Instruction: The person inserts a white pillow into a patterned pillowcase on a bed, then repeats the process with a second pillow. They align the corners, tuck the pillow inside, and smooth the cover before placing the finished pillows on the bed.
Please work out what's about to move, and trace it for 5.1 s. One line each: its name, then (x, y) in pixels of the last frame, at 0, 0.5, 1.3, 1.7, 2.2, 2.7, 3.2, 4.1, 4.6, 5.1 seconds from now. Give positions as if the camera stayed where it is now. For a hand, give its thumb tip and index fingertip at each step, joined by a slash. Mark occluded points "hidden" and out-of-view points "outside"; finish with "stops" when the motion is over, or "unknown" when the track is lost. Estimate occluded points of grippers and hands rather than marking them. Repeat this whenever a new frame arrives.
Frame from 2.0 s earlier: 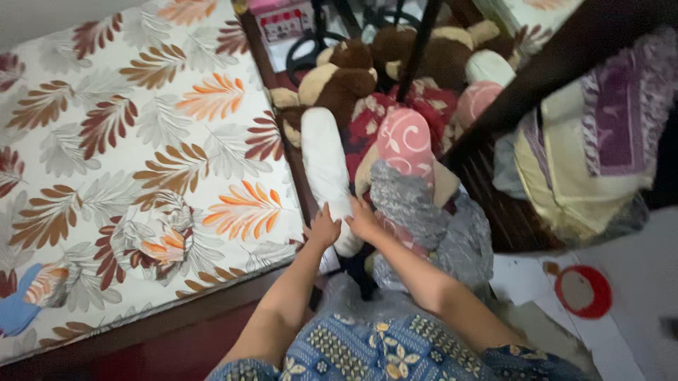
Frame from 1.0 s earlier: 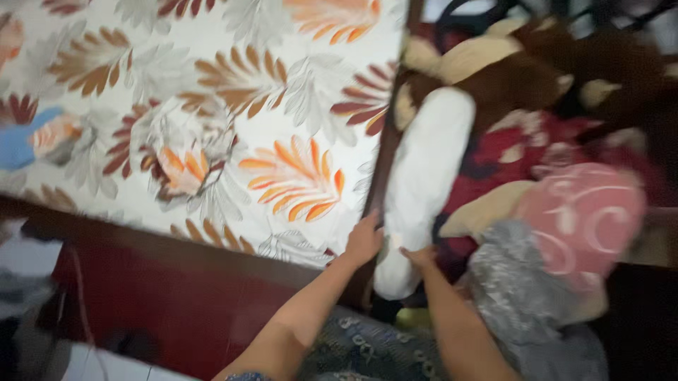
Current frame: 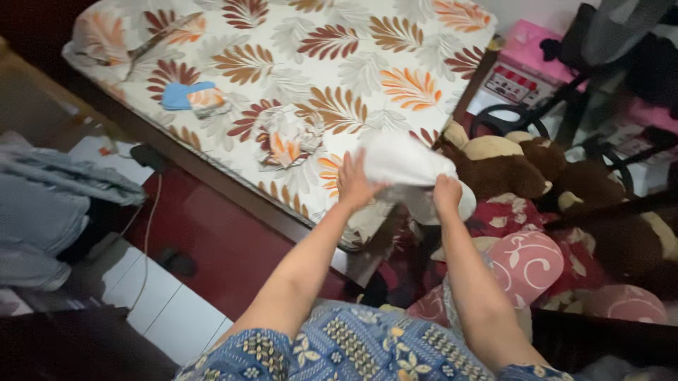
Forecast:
white bolster pillow: (411, 173) (355, 172) (249, 69) (233, 13) (290, 6) (358, 8) (334, 26) (360, 81) (281, 34) outside
leaf-patterned bolster pillowcase: (288, 138) (288, 138) (288, 138) (288, 138) (288, 138) (288, 138) (326, 109) (338, 114) (291, 52) outside
left hand: (386, 186)/(360, 150) (324, 137)/(313, 129) (217, 63)/(219, 49) outside (276, 78)/(276, 88) (284, 96)/(282, 103) (312, 126)/(319, 126) (313, 123)/(314, 115) (271, 4)/outside outside
right hand: (440, 175)/(433, 183) (378, 160)/(370, 171) (268, 61)/(283, 4) outside outside outside (360, 33)/(377, 22) (383, 99)/(400, 93) (303, 33)/(319, 26) outside

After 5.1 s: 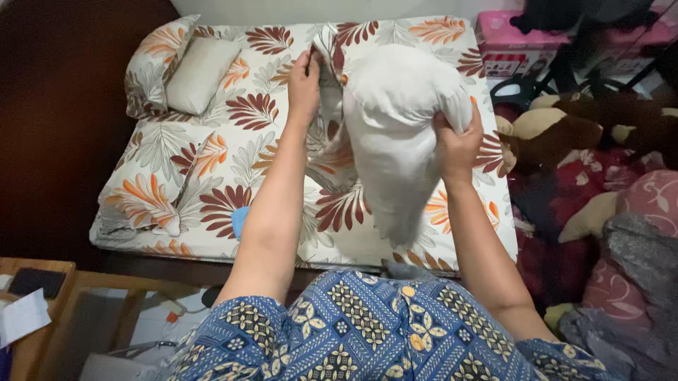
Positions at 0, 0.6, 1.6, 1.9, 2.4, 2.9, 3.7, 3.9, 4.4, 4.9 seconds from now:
white bolster pillow: (399, 132) (376, 171) (367, 183) (367, 185) (363, 189) (355, 185) (355, 195) (359, 195) (359, 200) (359, 205)
leaf-patterned bolster pillowcase: (332, 111) (326, 114) (348, 108) (346, 109) (333, 121) (318, 119) (331, 133) (333, 134) (331, 148) (331, 151)
left hand: (317, 57)/(323, 54) (303, 58)/(308, 53) (356, 112)/(351, 114) (342, 99)/(343, 101) (316, 90)/(317, 93) (311, 93)/(305, 96) (335, 128)/(337, 135) (334, 130)/(340, 134) (346, 133)/(343, 140) (344, 139)/(342, 144)
right hand: (440, 118)/(448, 101) (407, 150)/(424, 141) (389, 158)/(411, 130) (391, 159)/(411, 131) (386, 167)/(406, 138) (379, 163)/(388, 139) (370, 167)/(387, 146) (379, 167)/(388, 139) (383, 172)/(388, 146) (381, 176)/(385, 152)

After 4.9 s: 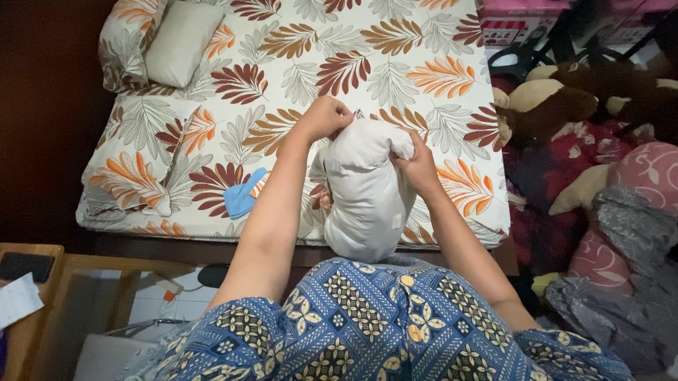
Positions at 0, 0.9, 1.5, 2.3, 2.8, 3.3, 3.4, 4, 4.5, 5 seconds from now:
white bolster pillow: (367, 188) (358, 191) (360, 187) (366, 185) (378, 181) (383, 170) (386, 170) (375, 173) (363, 171) (369, 185)
leaf-patterned bolster pillowcase: (337, 131) (347, 108) (371, 112) (404, 101) (405, 107) (403, 96) (405, 97) (385, 88) (399, 108) (395, 106)
left hand: (351, 119)/(349, 124) (341, 107)/(343, 92) (349, 107)/(355, 103) (402, 112)/(402, 110) (384, 145)/(383, 127) (340, 151)/(346, 129) (350, 148)/(351, 118) (386, 107)/(393, 86) (422, 182)/(428, 174) (330, 106)/(342, 110)
right hand: (390, 158)/(394, 132) (370, 163)/(366, 133) (376, 150)/(393, 113) (401, 125)/(405, 118) (441, 107)/(439, 97) (452, 102)/(442, 97) (458, 102)/(448, 94) (390, 115)/(406, 98) (400, 103)/(399, 92) (415, 99)/(417, 87)

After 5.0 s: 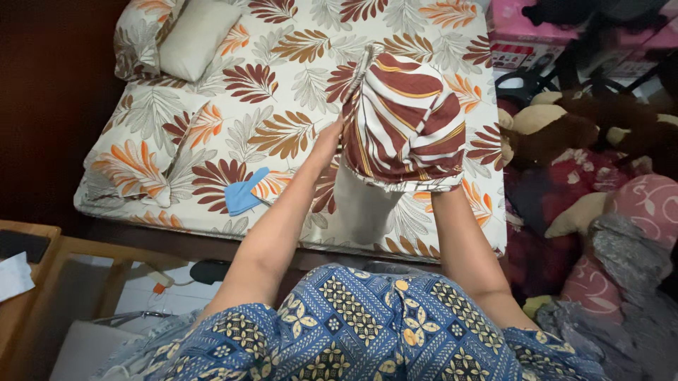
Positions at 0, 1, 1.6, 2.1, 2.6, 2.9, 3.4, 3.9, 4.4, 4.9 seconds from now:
white bolster pillow: (373, 196) (397, 211) (392, 211) (398, 211) (393, 212) (388, 213) (387, 214) (384, 216) (397, 216) (390, 214)
leaf-patterned bolster pillowcase: (405, 122) (404, 142) (401, 145) (445, 139) (443, 147) (439, 148) (437, 149) (424, 147) (439, 129) (421, 130)
left hand: (341, 115)/(352, 120) (409, 119)/(398, 96) (426, 103)/(425, 106) (384, 121)/(388, 130) (367, 106)/(359, 117) (367, 106)/(356, 111) (366, 114)/(359, 125) (356, 119)/(353, 127) (354, 177)/(350, 178) (363, 105)/(360, 108)
right hand: (425, 117)/(427, 105) (393, 133)/(394, 120) (395, 125)/(397, 111) (445, 130)/(446, 116) (437, 130)/(438, 114) (433, 132)/(433, 115) (437, 132)/(438, 115) (414, 136)/(415, 118) (439, 127)/(441, 110) (448, 126)/(452, 109)

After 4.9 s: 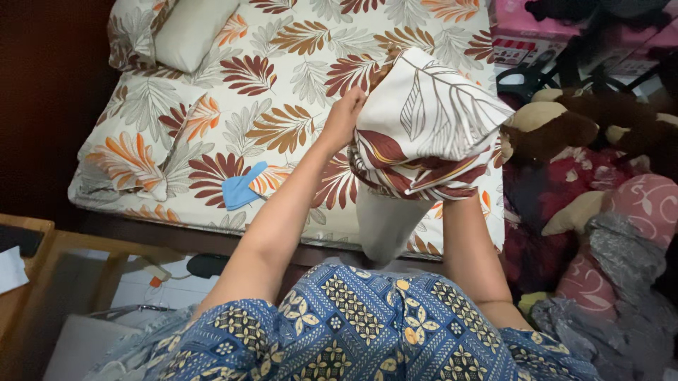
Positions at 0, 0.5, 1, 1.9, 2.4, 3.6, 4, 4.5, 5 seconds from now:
white bolster pillow: (392, 212) (393, 211) (391, 209) (371, 219) (380, 205) (361, 197) (368, 211) (384, 219) (384, 218)
leaf-patterned bolster pillowcase: (426, 127) (436, 113) (422, 128) (407, 152) (398, 130) (362, 122) (377, 138) (391, 148) (386, 148)
left hand: (366, 100)/(364, 102) (365, 110)/(366, 116) (436, 110)/(432, 102) (339, 111)/(346, 114) (375, 115)/(368, 98) (341, 123)/(338, 102) (389, 147)/(381, 135) (333, 161)/(334, 168) (344, 130)/(357, 137)
right hand: (454, 124)/(458, 106) (470, 111)/(475, 92) (438, 107)/(446, 88) (407, 143)/(413, 122) (401, 125)/(414, 103) (404, 168)/(417, 154) (400, 138)/(410, 122) (440, 133)/(441, 121) (430, 138)/(433, 129)

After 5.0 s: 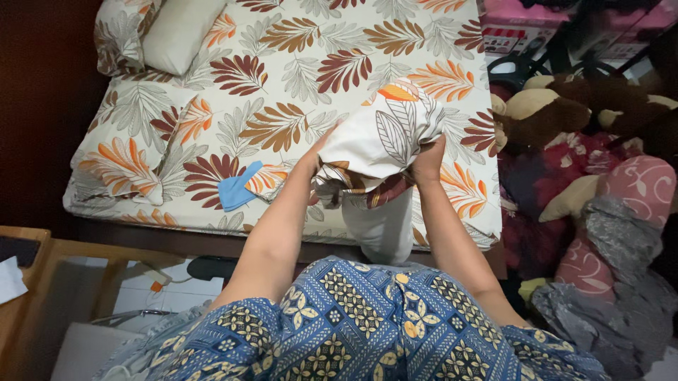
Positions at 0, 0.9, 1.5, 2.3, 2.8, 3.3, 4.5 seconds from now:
leaf-patterned bolster pillowcase: (379, 143) (364, 137) (381, 139) (378, 148) (377, 147) (374, 152) (377, 153)
left hand: (336, 127)/(350, 133) (333, 73)/(331, 72) (390, 120)/(385, 121) (379, 92)/(384, 75) (354, 75)/(356, 76) (371, 118)/(375, 96) (377, 114)/(379, 102)
right hand: (423, 132)/(425, 123) (405, 137)/(403, 125) (424, 128)/(413, 117) (408, 150)/(402, 137) (406, 150)/(398, 140) (423, 138)/(412, 128) (408, 140)/(410, 130)

